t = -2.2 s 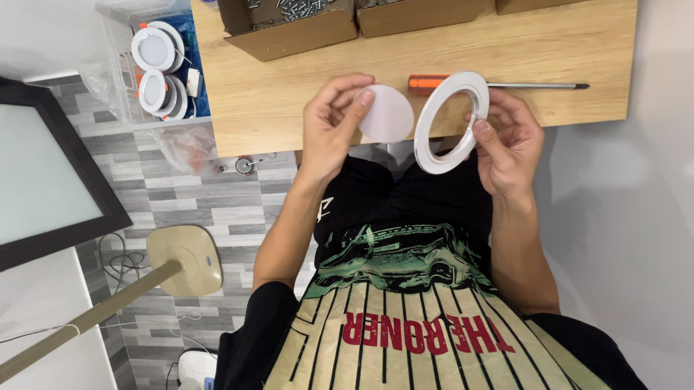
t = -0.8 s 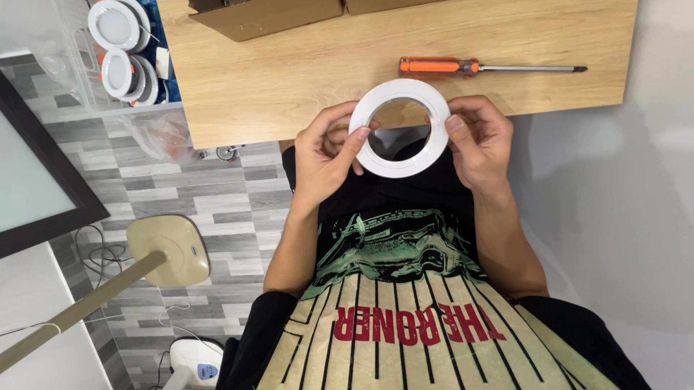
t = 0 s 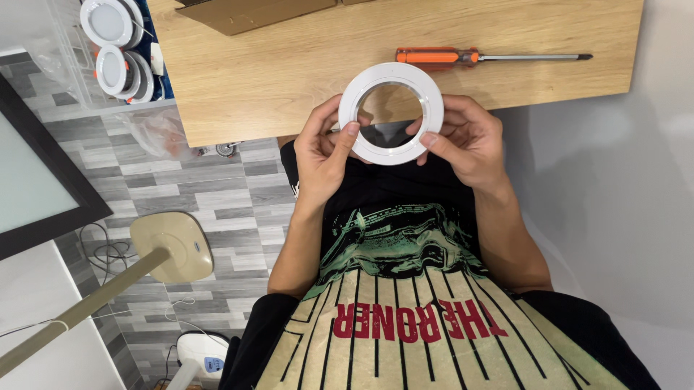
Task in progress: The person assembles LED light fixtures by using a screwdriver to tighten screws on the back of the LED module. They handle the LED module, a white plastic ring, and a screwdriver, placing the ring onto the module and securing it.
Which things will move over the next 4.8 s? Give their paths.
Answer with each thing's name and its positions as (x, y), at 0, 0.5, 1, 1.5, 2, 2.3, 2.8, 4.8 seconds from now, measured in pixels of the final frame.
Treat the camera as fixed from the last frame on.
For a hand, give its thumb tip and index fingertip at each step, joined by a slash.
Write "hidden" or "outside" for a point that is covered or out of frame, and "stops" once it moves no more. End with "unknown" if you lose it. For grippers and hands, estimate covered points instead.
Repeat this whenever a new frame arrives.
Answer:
white plastic ring: (390, 114) (390, 119) (399, 131) (409, 144) (407, 146) (397, 146) (404, 148) hidden
left hand: (356, 131)/(350, 102) (356, 135)/(350, 107) (373, 148)/(369, 126) (387, 161)/(387, 137) (382, 160)/(382, 138) (370, 152)/(372, 132) (377, 171)/(377, 175) (368, 197)/(367, 181)
right hand: (425, 143)/(429, 107) (452, 117)/(429, 113) (438, 122)/(435, 121) (437, 120)/(434, 126) (440, 118)/(430, 126) (442, 125)/(426, 117) (430, 146)/(433, 132) unknown

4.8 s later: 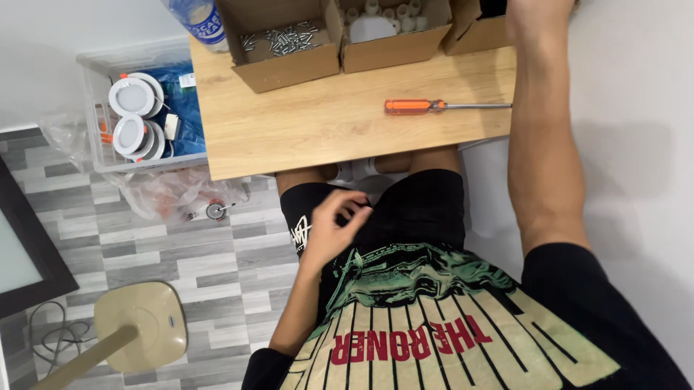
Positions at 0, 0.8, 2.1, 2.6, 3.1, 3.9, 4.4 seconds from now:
white round downlight cover with diffuser: (129, 134) (129, 134) (129, 134) (124, 128) (106, 130) (287, 214) (372, 212)
grey LED module with orange clips: hidden hidden hidden hidden (117, 129) (318, 225) (395, 205)
left hand: (371, 216)/(369, 203) (410, 265)/(387, 233) (184, 153)/(175, 153) (139, 102)/(98, 120) (85, 119)/(86, 117) (304, 244)/(297, 181) (387, 244)/(362, 166)

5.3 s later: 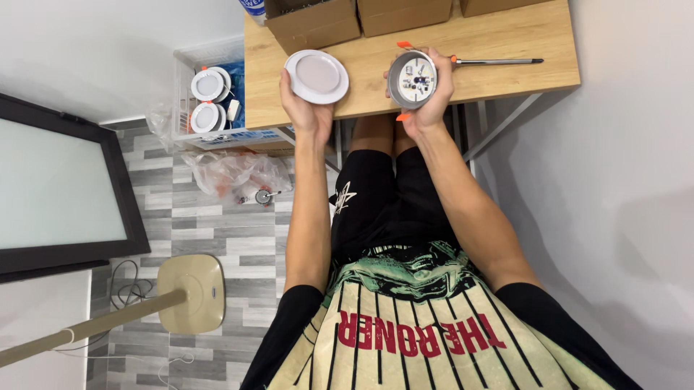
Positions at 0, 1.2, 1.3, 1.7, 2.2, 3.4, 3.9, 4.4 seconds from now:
orange-handled screwdriver: (461, 62) (461, 62) (461, 62) (461, 62) (472, 65) (490, 56) (474, 55) (471, 52)
white round downlight cover with diffuser: (317, 76) (310, 62) stops
grey LED module with orange clips: (413, 79) (362, 93) (359, 97) (310, 111) (359, 85) (404, 94) stops
left hand: (283, 69)/(310, 52) (386, 148)/(338, 60) (387, 139)/(338, 65) (345, 134)/(291, 81) (380, 117)/(348, 69) (423, 124)/(401, 76) stops
right hand: (436, 56)/(407, 59) (387, 60)/(350, 74) (382, 65)/(351, 77) (370, 78)/(356, 72) (432, 84)/(430, 57) (518, 26)/(514, 35) (496, 22)/(498, 31) (494, 25)/(496, 29)

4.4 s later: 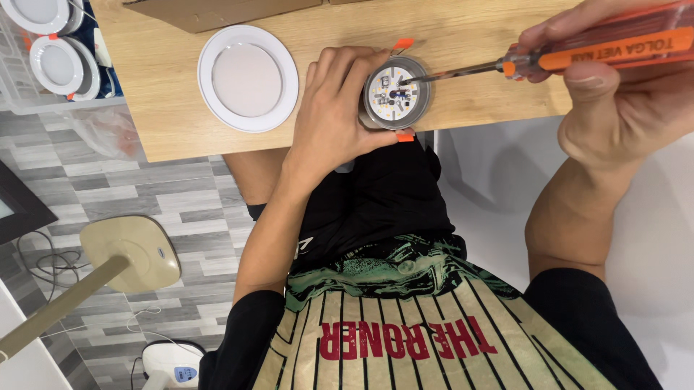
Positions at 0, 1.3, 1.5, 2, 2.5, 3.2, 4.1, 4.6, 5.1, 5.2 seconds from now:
orange-handled screwdriver: (513, 66) (467, 46) (461, 54) (510, 68) (489, 85) (478, 90) (476, 85) (473, 91) (489, 101) (492, 104)
left hand: (422, 145)/(390, 63) (422, 135)/(387, 59) (422, 136)/(388, 58) (421, 138)/(386, 60) (421, 137)/(385, 62) (422, 141)/(386, 61) (423, 130)/(384, 63) stops
right hand: (591, 71)/(566, 39) (476, 27)/(499, 59) (486, 38)/(492, 71) (571, 91)/(543, 39) (549, 112)/(537, 53) (501, 127)/(513, 71) (483, 82)/(524, 82) (482, 88)/(515, 81) (511, 128)/(526, 80) (525, 133)/(554, 83)

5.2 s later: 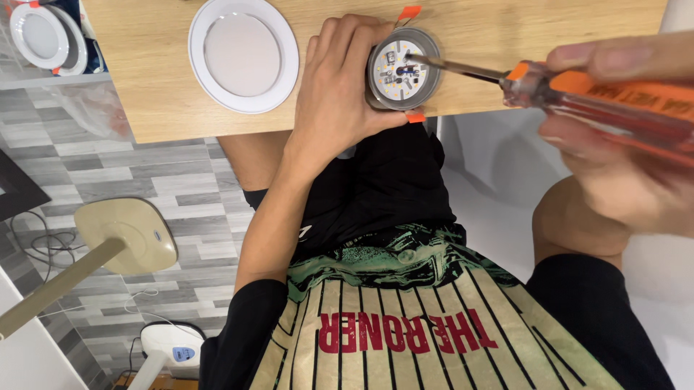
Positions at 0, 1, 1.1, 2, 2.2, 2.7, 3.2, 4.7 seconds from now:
orange-handled screwdriver: (519, 83) (467, 66) (452, 74) (445, 76) (444, 76) (555, 66) (480, 87) (451, 65)
left hand: (435, 118)/(395, 40) (437, 118)/(396, 41) (439, 119)/(397, 41) (440, 119)/(401, 35) (439, 118)/(402, 36) (439, 118)/(405, 33) (444, 119)/(411, 33) (445, 124)/(411, 33)
right hand: (553, 117)/(594, 61) (480, 79)/(496, 65) (480, 107)/(494, 59) (490, 119)/(465, 84) (474, 94)/(486, 70) (520, 66)/(536, 52) (429, 93)/(414, 86) (422, 73)/(429, 64)

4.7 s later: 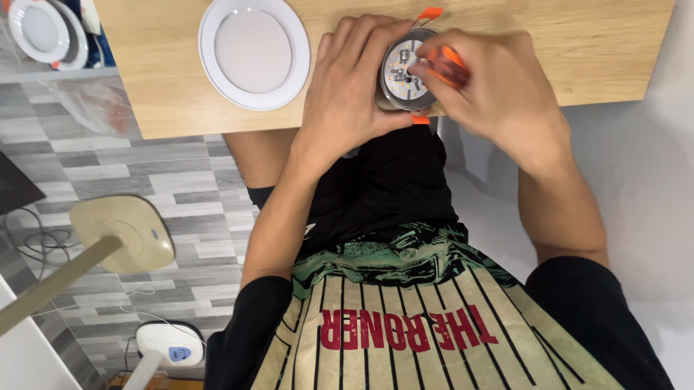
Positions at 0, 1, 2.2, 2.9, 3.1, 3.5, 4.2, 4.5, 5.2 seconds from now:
orange-handled screwdriver: (450, 67) (493, 173) (503, 211) (510, 219) (512, 219) (495, 221) (468, 180) (461, 170) (494, 165)
grey LED module with orange clips: (411, 69) (425, 185) (418, 213) (418, 221) (420, 222) (411, 218) (407, 182) (403, 174) (370, 140)
left hand: (444, 124)/(412, 35) (426, 228)/(428, 158) (395, 249)/(376, 257) (386, 256)/(398, 226) (393, 246)/(364, 259) (384, 251)/(390, 207) (390, 196)/(391, 194) (395, 196)/(397, 185) (371, 175)/(361, 140)
right hand: (422, 74)/(428, 66) (472, 179)/(448, 144) (444, 229)/(492, 198) (455, 240)/(493, 209) (459, 242)/(502, 209) (438, 236)/(478, 206) (431, 197)/(444, 180) (434, 174)/(436, 170) (528, 202)/(521, 158)

